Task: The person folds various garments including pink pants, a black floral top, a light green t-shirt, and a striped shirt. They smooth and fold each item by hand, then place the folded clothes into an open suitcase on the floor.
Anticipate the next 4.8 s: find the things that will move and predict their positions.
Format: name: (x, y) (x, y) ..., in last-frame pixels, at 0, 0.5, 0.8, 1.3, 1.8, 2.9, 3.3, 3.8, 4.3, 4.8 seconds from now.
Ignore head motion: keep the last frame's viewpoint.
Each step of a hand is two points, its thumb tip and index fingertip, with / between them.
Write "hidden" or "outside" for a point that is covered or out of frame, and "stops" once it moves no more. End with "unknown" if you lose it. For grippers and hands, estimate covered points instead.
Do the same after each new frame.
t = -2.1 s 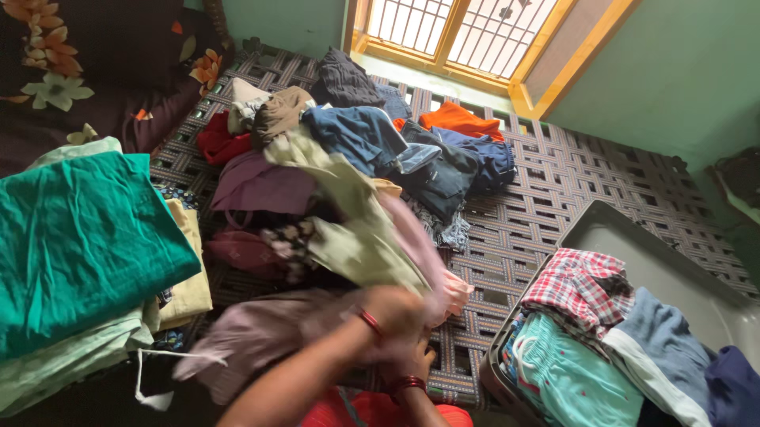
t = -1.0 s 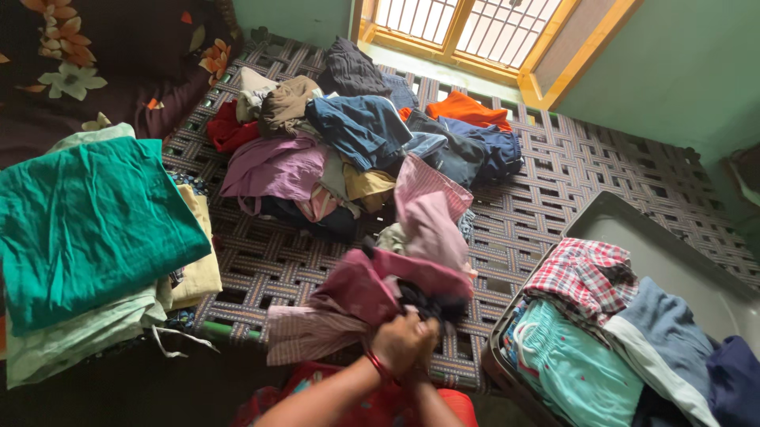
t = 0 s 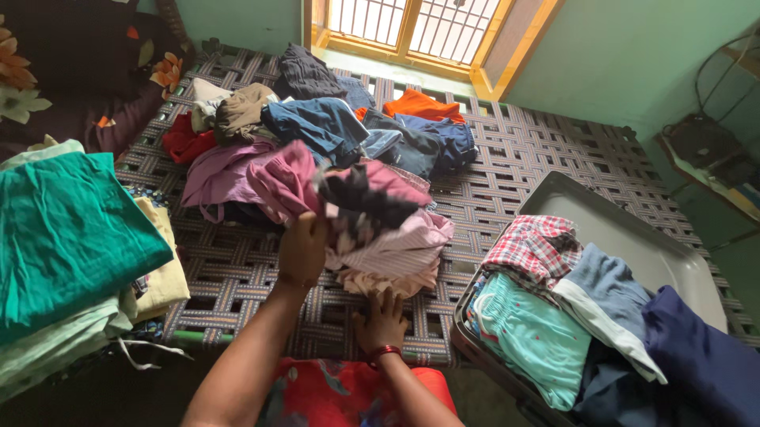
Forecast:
pink patterned pants: (291, 184) (329, 255) (329, 255) (329, 255) (329, 255) (356, 316) (269, 229) (318, 387) (310, 378) (310, 381)
black floral top: (362, 204) (347, 289) (351, 291) (378, 351) (401, 398) (431, 373) (426, 291) (411, 370) stops
pink striped shirt: (398, 243) (387, 272) stops
left hand: (320, 235)/(321, 218) (334, 321)/(319, 286) (346, 317)/(322, 278) (348, 364)/(341, 342) outside (308, 284)/(289, 281) (66, 120)/(22, 78) (431, 401)/(436, 392) (397, 426)/(403, 387) outside/(370, 378)
right hand: (356, 316)/(373, 290) (381, 321)/(394, 310) (384, 314)/(398, 289) (442, 353)/(438, 349) (406, 423)/(409, 377) (448, 374)/(439, 364) (465, 284)/(483, 259) (456, 398)/(428, 344) outside/(421, 393) outside/(415, 409)

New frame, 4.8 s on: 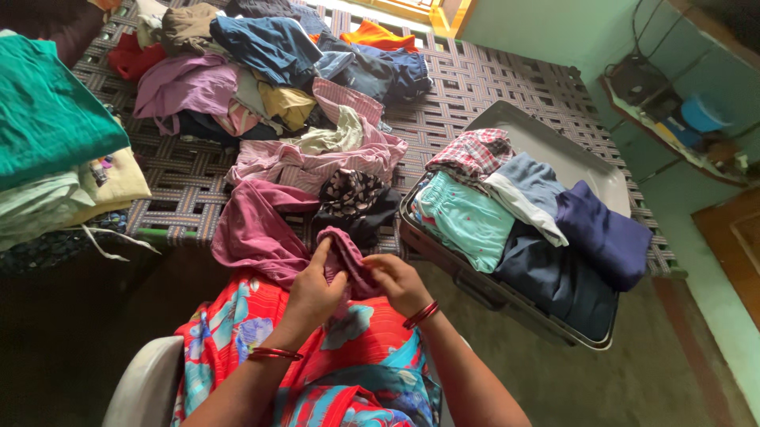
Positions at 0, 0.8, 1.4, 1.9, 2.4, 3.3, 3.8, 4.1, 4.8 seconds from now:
pink patterned pants: (275, 240) (279, 249) (259, 263) (277, 199) (247, 83) (420, 131) (394, 139) (315, 236) (303, 228)
left hand: (343, 274)/(326, 237) (340, 281)/(314, 235) (359, 274)/(336, 204) (299, 234)/(238, 210) (177, 121)/(115, 108) (261, 219)/(255, 216) (162, 94)/(161, 78) (225, 222)/(218, 220) (273, 225)/(269, 218)
right hand: (374, 277)/(363, 261) (353, 293)/(356, 277) (360, 271)/(370, 249) (401, 124)/(377, 71) outside outside (694, 183)/(692, 173) (494, 310)/(480, 301) (480, 336)/(471, 323)

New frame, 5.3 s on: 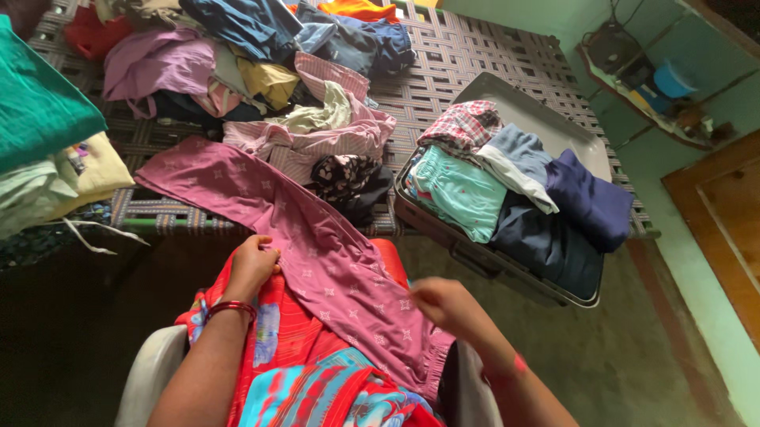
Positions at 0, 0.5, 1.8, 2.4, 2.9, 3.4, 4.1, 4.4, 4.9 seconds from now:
left hand: (278, 249)/(270, 237) (271, 252)/(269, 235) (276, 249)/(259, 239) (292, 239)/(307, 237) (291, 245)/(283, 242) (278, 246)/(284, 241) (258, 248)/(280, 243) (271, 247)/(281, 247) (236, 198)/(242, 196)
right hand: (417, 302)/(414, 296) (360, 235)/(362, 237) (371, 233)/(362, 224) (380, 232)/(369, 219) (370, 235)/(365, 235) (329, 221)/(334, 217) (332, 208)/(338, 207) (327, 217)/(334, 208) (344, 148)/(334, 133)

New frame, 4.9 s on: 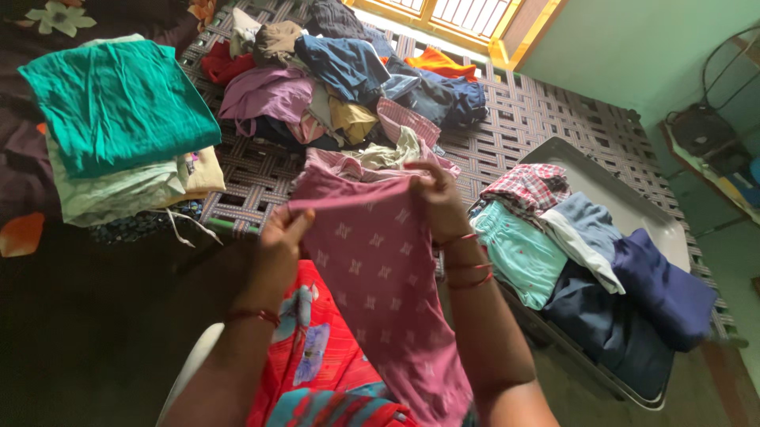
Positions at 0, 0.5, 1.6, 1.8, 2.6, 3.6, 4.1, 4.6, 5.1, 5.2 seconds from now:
pink patterned pants: (374, 267) (396, 114) hidden (310, 296) (300, 295) (254, 264) (258, 257) (255, 249) stops
left hand: (311, 213)/(316, 212) (331, 80)/(309, 19) (268, 290)/(271, 279) (261, 369)/(262, 359) (344, 365)/(340, 322) (342, 368)/(345, 321) (346, 353)/(345, 315) (340, 341)/(338, 301) (343, 352)/(339, 304) (341, 347)/(339, 297)
right hand: (413, 184)/(407, 169) (518, 72)/(512, 46) (391, 305)/(385, 296) (368, 369)/(361, 362) (328, 307)/(318, 289) (334, 239)/(336, 236) (313, 225)/(309, 211) (314, 215)/(316, 212) (311, 213)/(311, 211) (326, 208)/(328, 206)

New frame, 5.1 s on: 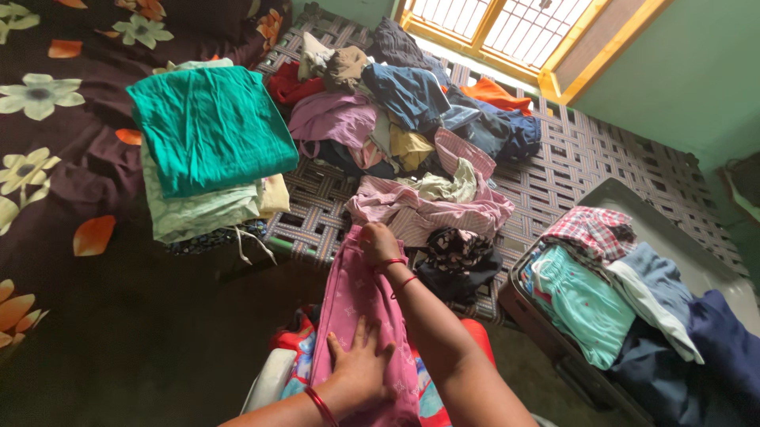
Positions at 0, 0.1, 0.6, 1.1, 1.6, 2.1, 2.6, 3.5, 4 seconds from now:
pink patterned pants: (365, 308) (366, 313) (372, 317) (382, 322) (394, 360) stops
black floral top: (458, 259) (458, 259) (458, 259) (458, 259) (458, 259) (456, 260) (419, 310) (431, 297) (479, 183)
left hand: (393, 398)/(390, 343) (391, 392)/(390, 336) (395, 404)/(389, 334) (396, 389)/(379, 325) (383, 351)/(350, 306) (384, 346)/(371, 312) (397, 334)/(394, 292) (407, 347)/(399, 302) (414, 193)/(422, 194)
right hand: (362, 242)/(362, 240) (378, 239)/(380, 236) (398, 258)/(404, 248) (398, 302)/(393, 284) (416, 295)/(426, 277) (441, 289)/(450, 273) (458, 306)/(428, 313) (449, 298)/(443, 271) (565, 172)/(531, 139)

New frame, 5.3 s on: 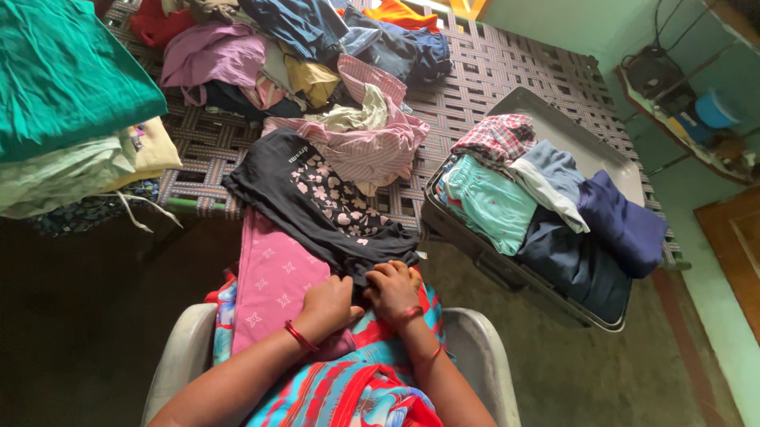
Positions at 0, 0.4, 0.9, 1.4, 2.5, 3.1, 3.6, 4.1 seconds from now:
black floral top: (323, 204) (322, 201) (321, 204) (324, 204) (328, 228) (336, 227) (334, 225) (329, 215)
left hand: (361, 314)/(344, 290) (348, 295)/(351, 290) (349, 285)/(352, 276) (335, 264)/(331, 259) (380, 302)/(387, 293) (280, 208)/(272, 216) (266, 205)/(256, 212) (260, 196)/(234, 189)
right hand: (366, 293)/(368, 273) (373, 262)/(375, 259) (380, 269)/(378, 261) (410, 246)/(407, 238) (409, 307)/(392, 273) (399, 305)/(384, 291) (398, 306)/(381, 297) (409, 271)/(403, 256)

